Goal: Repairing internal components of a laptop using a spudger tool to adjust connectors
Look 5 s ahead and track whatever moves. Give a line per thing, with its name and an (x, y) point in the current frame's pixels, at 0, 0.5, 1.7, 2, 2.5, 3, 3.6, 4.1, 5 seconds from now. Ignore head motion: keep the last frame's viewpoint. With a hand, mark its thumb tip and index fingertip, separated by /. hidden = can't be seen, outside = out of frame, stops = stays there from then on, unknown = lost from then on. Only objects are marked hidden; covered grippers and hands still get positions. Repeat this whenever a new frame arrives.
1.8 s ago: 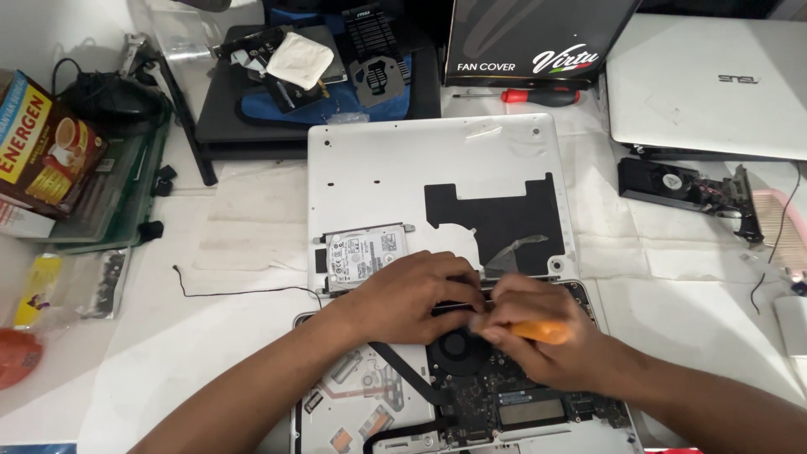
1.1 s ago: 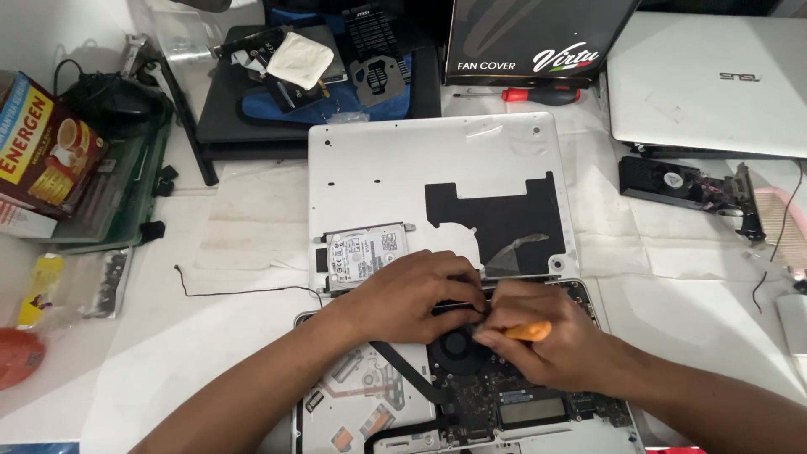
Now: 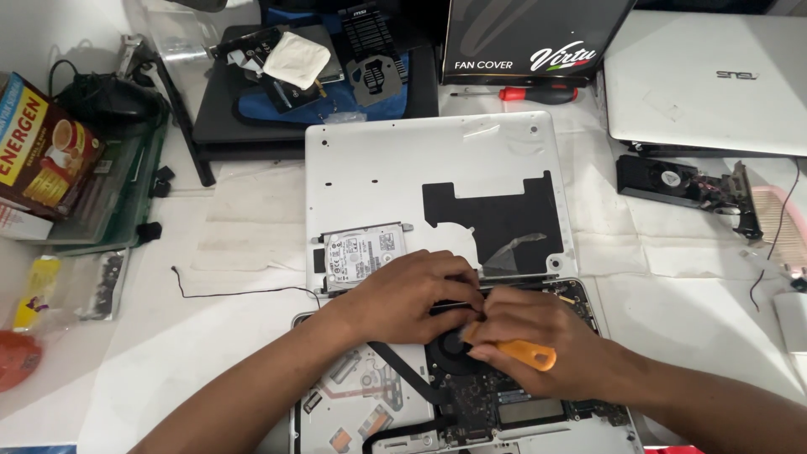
right hand: (473, 351)/(474, 345) (471, 351)/(480, 350) (472, 346)/(485, 348) (472, 347)/(484, 350) (475, 340)/(489, 346) (472, 343)/(483, 344) (473, 342)/(493, 348) (473, 344)/(482, 347) (472, 344)/(480, 347)

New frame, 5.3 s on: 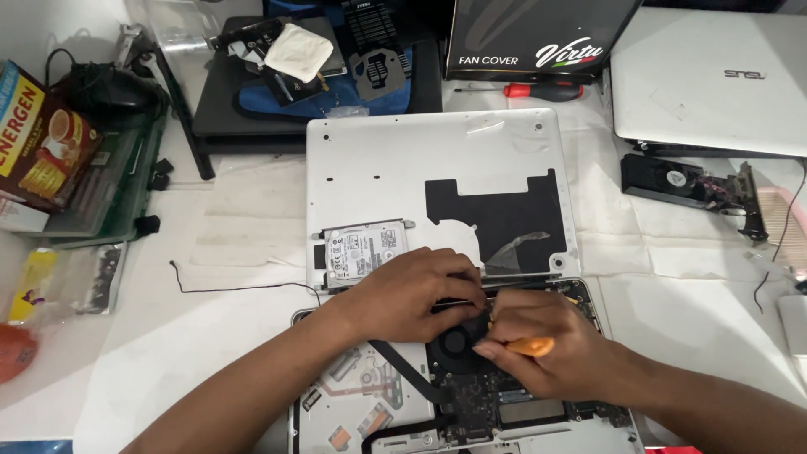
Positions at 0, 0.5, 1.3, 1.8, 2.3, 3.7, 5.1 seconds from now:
small orange-handled brush: (516, 346) (513, 344) (512, 344) (514, 351) (519, 316) (530, 303) (553, 294)
left hand: (475, 314)/(485, 309) (476, 313)/(485, 308) (476, 314)/(484, 309) (475, 313)/(484, 309) (475, 314)/(482, 311) (480, 322)/(475, 298) (491, 345)/(506, 329)
right hand: (475, 342)/(501, 351) (476, 343)/(492, 348) (475, 345)/(484, 344) (474, 348)/(498, 353) (488, 322)/(517, 331) (514, 338)/(516, 344) (530, 337)/(528, 342)

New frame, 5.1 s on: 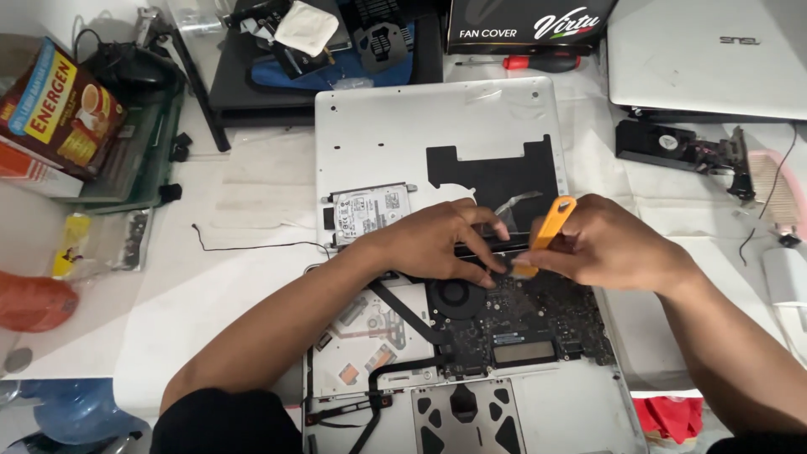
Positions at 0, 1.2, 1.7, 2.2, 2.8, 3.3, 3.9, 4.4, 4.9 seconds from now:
small orange-handled brush: (543, 238) (535, 249) (530, 267) (536, 267) (535, 258) (528, 261) (529, 278) (538, 253) (529, 260)
right hand: (522, 277)/(521, 283) (513, 289)/(510, 292) (513, 306)/(519, 314) (516, 301)/(519, 312) (512, 290)/(512, 295) (510, 296)/(509, 298) (514, 309)/(514, 317) (514, 288)/(515, 288) (512, 295)/(515, 302)

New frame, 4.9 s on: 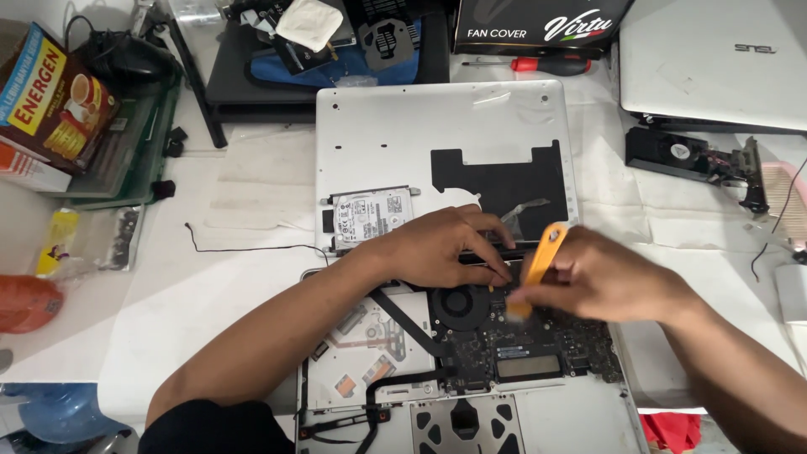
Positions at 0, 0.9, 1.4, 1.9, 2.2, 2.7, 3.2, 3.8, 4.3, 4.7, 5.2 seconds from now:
small orange-handled brush: (537, 271) (538, 267) (540, 284) (545, 264) (544, 269) (548, 257) (541, 263) (541, 264) (538, 280) (541, 260) (536, 279)
right hand: (518, 308)/(521, 314) (519, 302)/(517, 306) (519, 316)/(519, 324) (520, 299)/(519, 297) (516, 300)/(514, 305) (522, 291)/(522, 289) (517, 298)/(518, 305) (516, 302)/(514, 309) (517, 312)/(518, 321) (515, 300)/(509, 301) (513, 311)/(516, 321)

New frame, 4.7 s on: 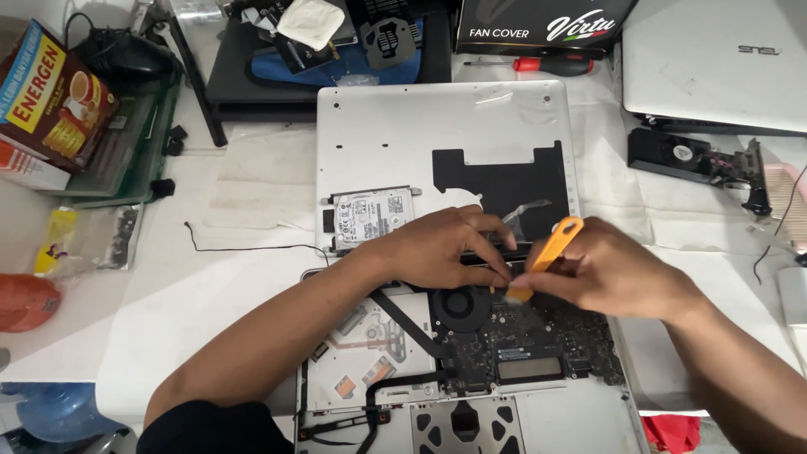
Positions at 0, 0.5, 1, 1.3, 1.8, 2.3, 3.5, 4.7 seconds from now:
small orange-handled brush: (543, 261) (538, 280) (543, 273) (544, 270) (542, 261) (537, 275) (541, 262) (549, 260)
right hand: (517, 301)/(511, 302) (515, 312)/(518, 322) (514, 303)/(513, 310) (516, 302)/(515, 309) (513, 300)/(509, 301) (516, 309)/(514, 314) (516, 294)/(514, 296) (520, 286)/(517, 290)

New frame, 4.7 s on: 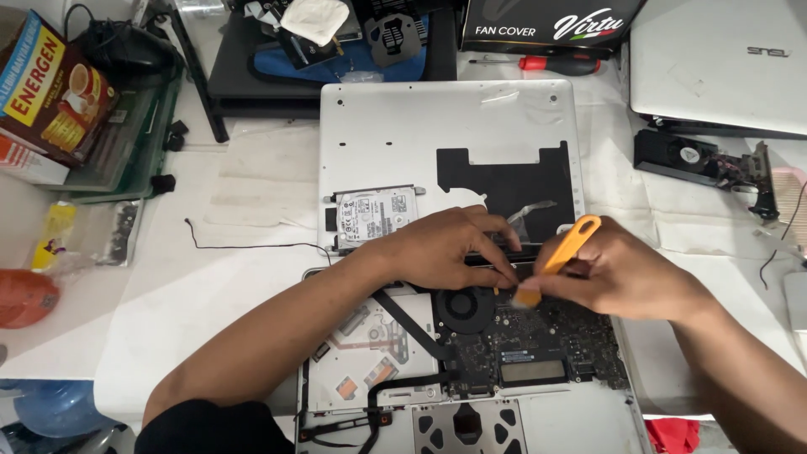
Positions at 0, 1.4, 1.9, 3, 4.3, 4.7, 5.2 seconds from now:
right hand: (525, 289)/(522, 292) (522, 292)/(521, 296) (523, 297)/(522, 299) (520, 290)/(515, 292) (529, 289)/(526, 287) (524, 298)/(521, 305) (525, 306)/(526, 314)

